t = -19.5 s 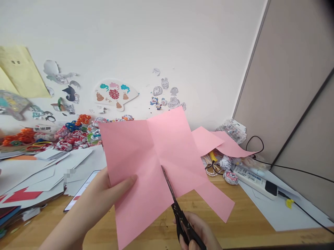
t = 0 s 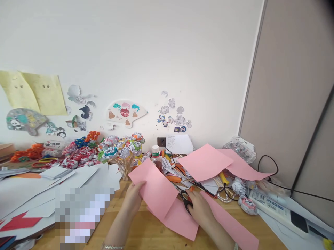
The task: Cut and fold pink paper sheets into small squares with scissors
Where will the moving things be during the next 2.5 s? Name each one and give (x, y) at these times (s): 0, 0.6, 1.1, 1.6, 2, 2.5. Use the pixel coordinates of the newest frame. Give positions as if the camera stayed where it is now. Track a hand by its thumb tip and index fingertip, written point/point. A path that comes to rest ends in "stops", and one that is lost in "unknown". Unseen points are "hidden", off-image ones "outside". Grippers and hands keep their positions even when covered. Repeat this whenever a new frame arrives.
black-handled scissors: (185, 197) (183, 199) (191, 206) stops
pink paper sheet: (154, 189) (161, 186) (168, 191) (173, 196) stops
left hand: (148, 180)/(146, 176) (156, 185)/(154, 179) (167, 191)/(169, 187) (171, 193)/(173, 190) (170, 192)/(173, 191) (166, 188)/(168, 187)
right hand: (191, 204)/(184, 191) (184, 198)/(179, 193) (175, 188)/(177, 190) (178, 184)/(180, 183) (177, 184)/(179, 186) (177, 186)/(179, 186)

